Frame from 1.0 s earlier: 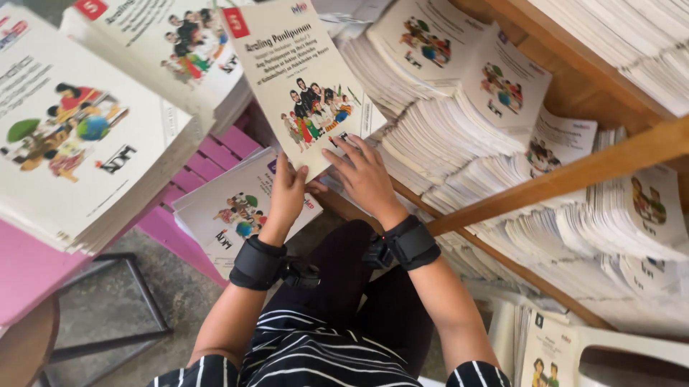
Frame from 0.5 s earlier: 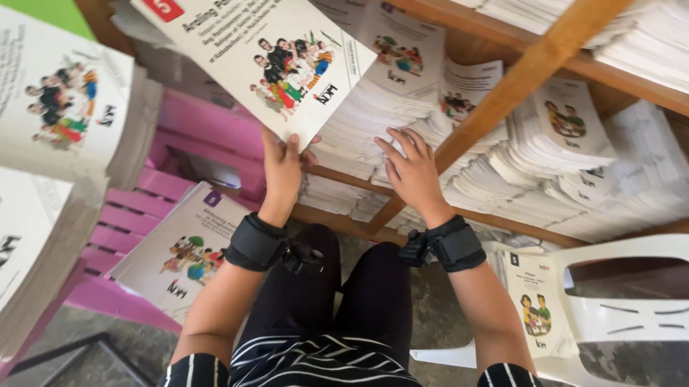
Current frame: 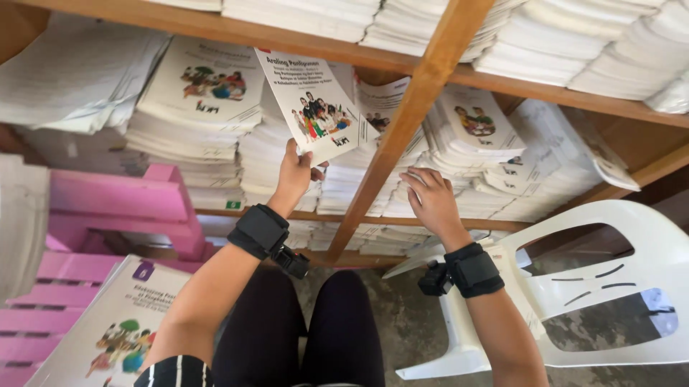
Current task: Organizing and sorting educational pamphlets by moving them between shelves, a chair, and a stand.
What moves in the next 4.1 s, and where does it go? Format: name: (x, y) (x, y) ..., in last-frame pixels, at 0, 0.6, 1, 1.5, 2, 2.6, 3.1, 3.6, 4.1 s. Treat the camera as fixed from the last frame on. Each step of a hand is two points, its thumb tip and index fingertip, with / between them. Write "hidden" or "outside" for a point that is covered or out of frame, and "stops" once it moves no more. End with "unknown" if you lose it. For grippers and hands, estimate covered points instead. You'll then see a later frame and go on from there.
Araling Panlipunan pamphlet: (310, 99) (381, 110) (382, 111) (377, 112) (376, 111) stops
left hand: (308, 151)/(305, 140) (351, 125)/(350, 113) (358, 130)/(356, 120) (358, 142)/(351, 128) (352, 152)/(355, 144) (356, 151)/(355, 147) (332, 154)/(344, 130) (244, 166)/(234, 136) (121, 241)/(77, 223)
right hand: (410, 190)/(398, 176) (419, 172)/(412, 155) (401, 161)/(408, 148) (406, 154)/(414, 139) (407, 157)/(418, 136) (407, 151)/(407, 142) (407, 165)/(412, 134) (348, 205)/(346, 191) (194, 201)/(187, 191)

